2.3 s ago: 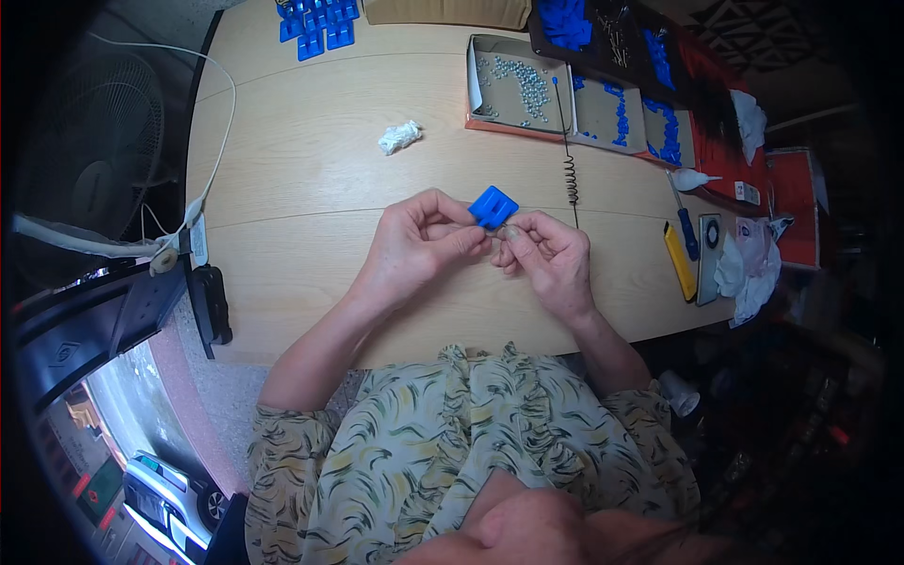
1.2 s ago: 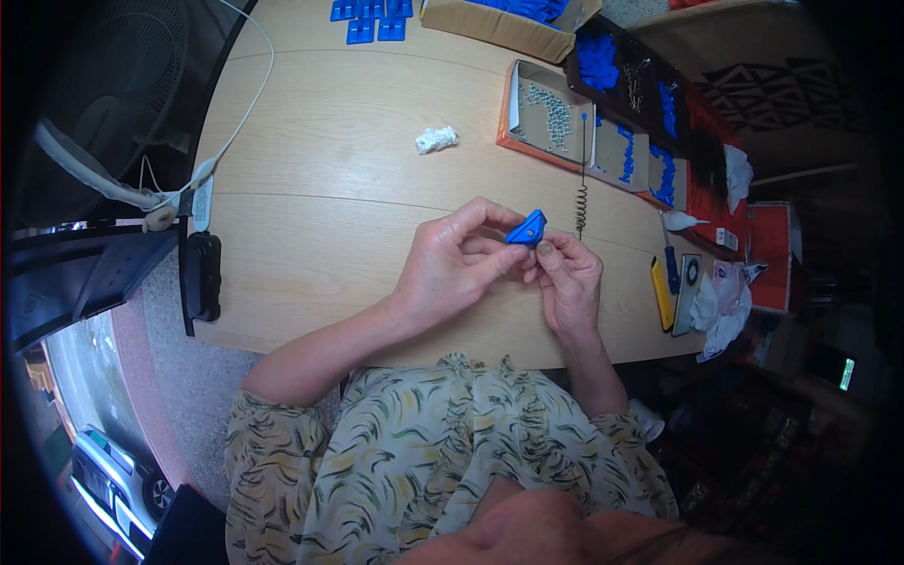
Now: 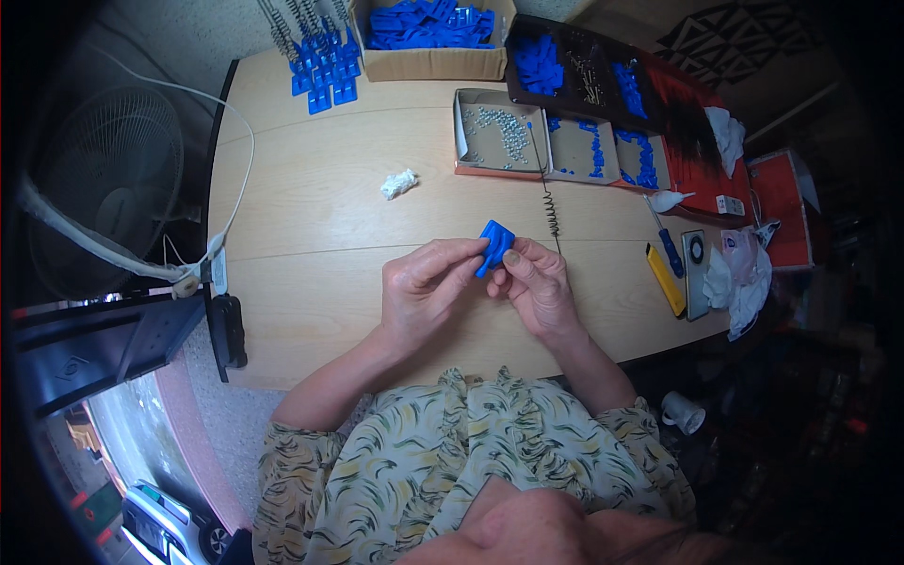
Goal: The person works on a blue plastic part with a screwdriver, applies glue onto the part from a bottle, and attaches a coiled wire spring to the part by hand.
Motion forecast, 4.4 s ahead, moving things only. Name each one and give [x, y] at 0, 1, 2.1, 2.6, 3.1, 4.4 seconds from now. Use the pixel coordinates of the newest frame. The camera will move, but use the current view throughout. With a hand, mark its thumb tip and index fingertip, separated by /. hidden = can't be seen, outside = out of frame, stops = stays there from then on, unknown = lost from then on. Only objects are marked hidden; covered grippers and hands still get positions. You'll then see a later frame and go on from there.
blue plastic clamp part: [494, 246] [530, 240] [526, 244] [528, 239] [505, 249] [447, 189]
blue-handled screwdriver: [667, 243] [667, 243] [667, 243] [667, 243] [667, 243] [577, 245]
left hand: [473, 263]/[482, 245] [473, 124]/[470, 119] [504, 246]/[507, 235] [503, 260]/[509, 236] [484, 258]/[490, 243] [422, 187]/[434, 179]
right hand: [512, 254]/[498, 242] [550, 252]/[533, 234] [533, 260]/[527, 244] [535, 258]/[529, 242] [512, 266]/[507, 253] [592, 258]/[589, 226]

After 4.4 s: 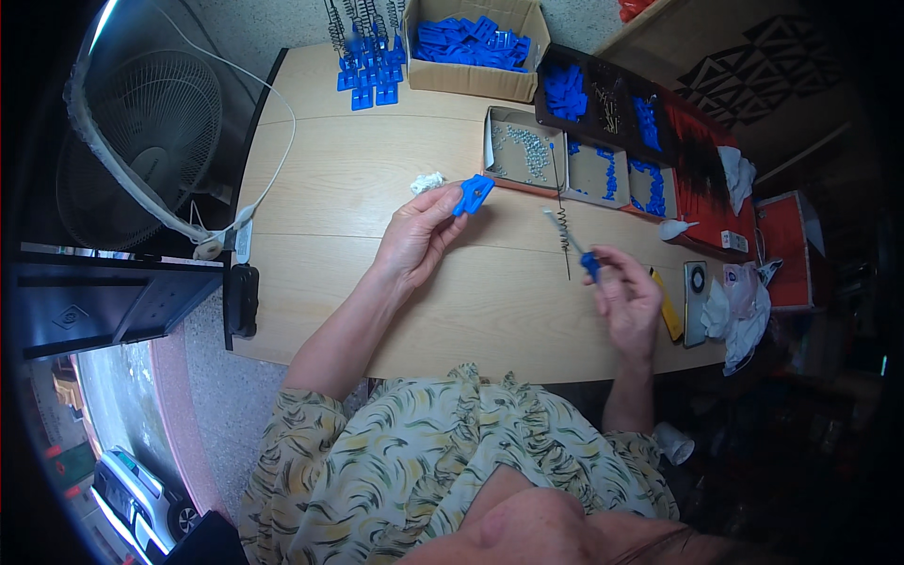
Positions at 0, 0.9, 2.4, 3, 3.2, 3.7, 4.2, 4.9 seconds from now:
blue-handled screwdriver: [586, 260] [550, 250] [550, 240] [551, 246] [552, 243] [552, 246] [551, 258] [549, 254]
left hand: [450, 189]/[462, 185] [467, 197]/[477, 193] [463, 195]/[467, 188] [466, 200]/[470, 191] [465, 201]/[470, 192] [468, 206]/[471, 195] [471, 209]/[473, 198] [463, 207]/[467, 197]
right hand: [599, 273]/[599, 244] [552, 264]/[558, 243] [573, 257]/[579, 234] [570, 262]/[574, 242] [574, 254]/[578, 233] [574, 260]/[575, 243] [565, 272]/[559, 268] [562, 278]/[573, 253]

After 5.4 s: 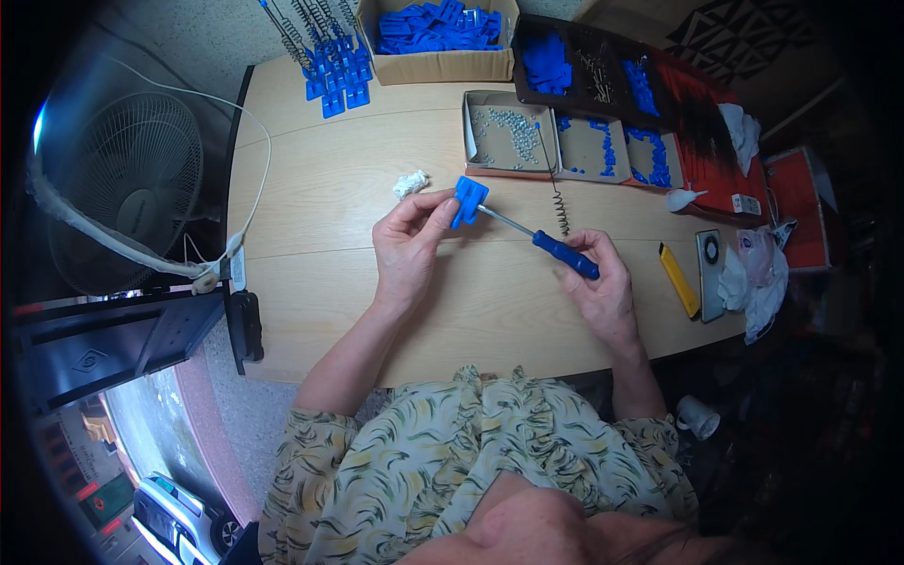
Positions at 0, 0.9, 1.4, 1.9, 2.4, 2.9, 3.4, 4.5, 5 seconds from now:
blue plastic clamp part: [469, 201] [475, 205] [481, 207] [482, 215] [477, 227] [476, 235] [473, 238] stops
blue-handled screwdriver: [544, 242] [545, 246] [552, 245] [562, 246] [556, 255] [555, 260] stops
left hand: [453, 206]/[454, 194] [460, 210]/[462, 199] [464, 211]/[466, 199] [468, 220]/[472, 209] [461, 234]/[459, 207] [470, 241]/[474, 214] [471, 248]/[468, 221] stops
right hand: [568, 252]/[565, 242] [573, 258]/[563, 259] [572, 256]/[569, 252] [582, 250]/[577, 245] [571, 265]/[569, 265] [566, 268]/[567, 265] [568, 261]/[569, 254] [570, 268]/[572, 257] [568, 277]/[566, 260]

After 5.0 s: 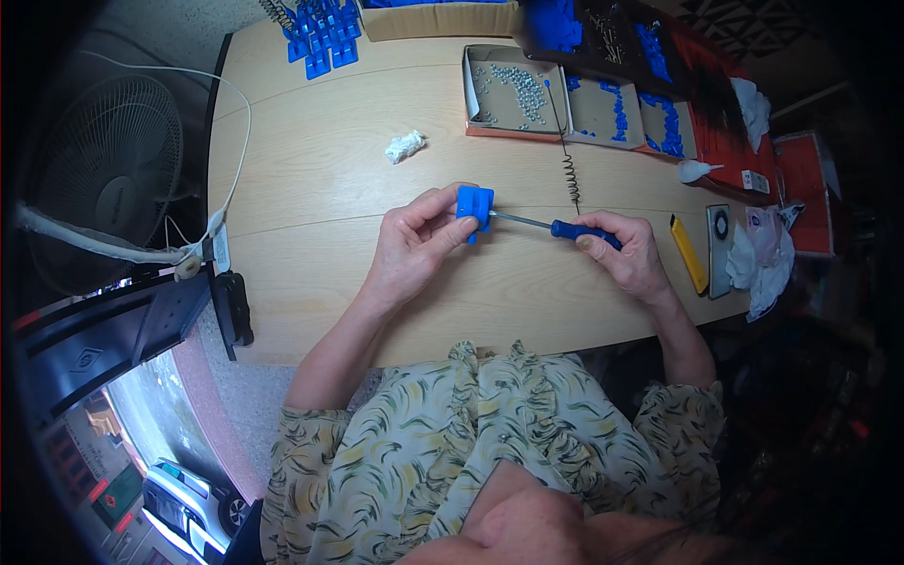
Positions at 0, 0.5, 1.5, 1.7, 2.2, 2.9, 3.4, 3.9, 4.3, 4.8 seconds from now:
left hand: [472, 222]/[468, 184] [481, 232]/[484, 198] [477, 233]/[481, 196] [476, 233]/[479, 198] [477, 230]/[481, 197] [479, 231]/[486, 199] [479, 233]/[487, 201] [483, 235]/[493, 203] [477, 235]/[485, 205] [474, 231]/[484, 205]
right hand: [578, 248]/[576, 229] [561, 257]/[572, 241] [561, 245]/[574, 232] [561, 243]/[567, 232] [560, 240]/[562, 235] [558, 248]/[566, 232] [560, 245]/[562, 235] [557, 244]/[556, 235] [551, 251]/[550, 237] [546, 250]/[548, 237]

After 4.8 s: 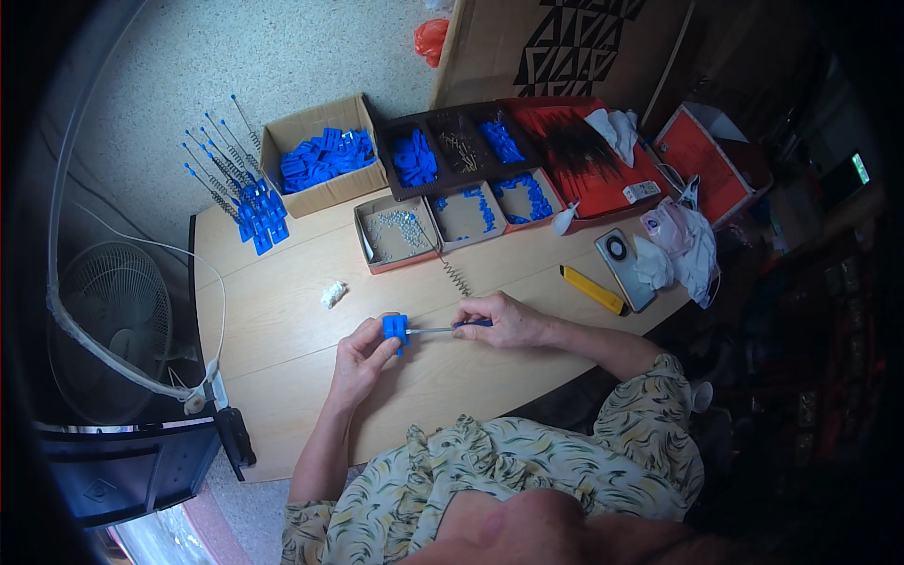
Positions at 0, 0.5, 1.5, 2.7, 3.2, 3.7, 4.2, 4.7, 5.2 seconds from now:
blue plastic clamp part: [395, 331] [391, 332] [382, 320] [407, 327] [411, 325] [412, 328] [406, 316] [408, 316] [413, 313]
blue-handled screwdriver: [456, 326] [454, 327] [527, 273] [540, 271] stops
left hand: [399, 341]/[402, 320] [397, 341]/[398, 320] [380, 323]/[383, 305] [409, 335]/[412, 307] [416, 335]/[421, 317] [417, 336]/[422, 319] [397, 331]/[392, 312] [408, 329]/[402, 306] [413, 319]/[411, 310]
right hand: [457, 337]/[458, 327] [456, 337]/[459, 329] [525, 281]/[528, 269] [422, 349]/[407, 324] [424, 336]/[417, 323] [417, 324]/[415, 317] [418, 326]/[410, 297] [413, 331]/[405, 301] [416, 332]/[408, 304]

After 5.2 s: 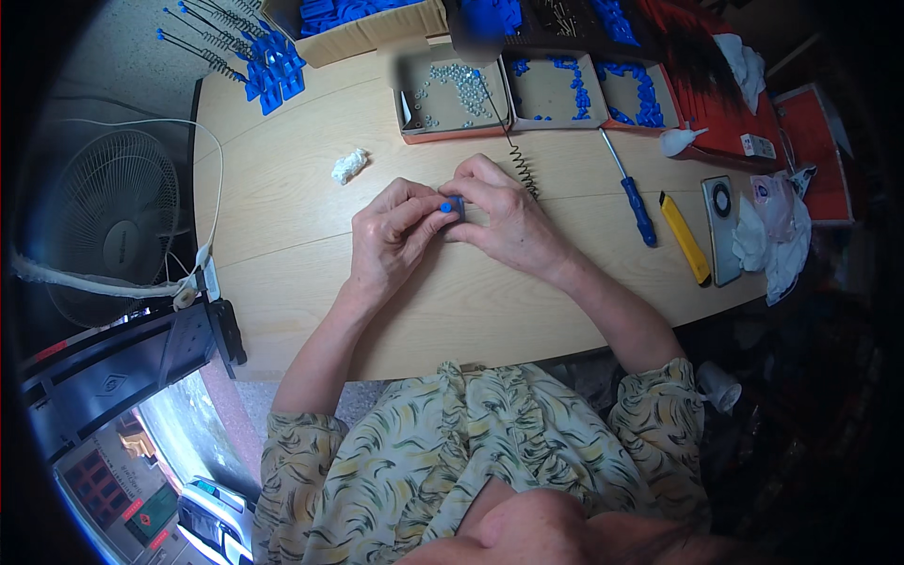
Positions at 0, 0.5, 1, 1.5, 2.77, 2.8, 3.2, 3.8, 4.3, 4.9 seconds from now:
blue plastic clamp part: [452, 208] [453, 207] [447, 203] [447, 201] [441, 211] stops
coiled wire spring: [523, 169] [523, 169] [523, 169] [523, 169] [523, 169] [523, 169] [523, 169] [530, 165] [532, 219] [557, 214]
small blue plastic cap: hidden hidden hidden hidden hidden hidden [497, 245] [491, 256] [482, 254] [482, 256]
left hand: [450, 216]/[450, 204] [450, 214]/[448, 203] [446, 214]/[445, 199] [441, 209]/[443, 196] [446, 226]/[441, 207] [447, 228]/[442, 207] [477, 261]/[487, 228] [487, 269]/[502, 250] [475, 264]/[490, 254] [472, 266]/[491, 252]
right hand: [452, 232]/[448, 194] [451, 232]/[451, 198] [446, 227]/[442, 192] [444, 228]/[440, 190] [609, 78]/[607, 69] [611, 78]/[608, 69] [518, 245]/[512, 237] [533, 169]/[538, 153] [534, 232]/[545, 223] [565, 217]/[565, 201]

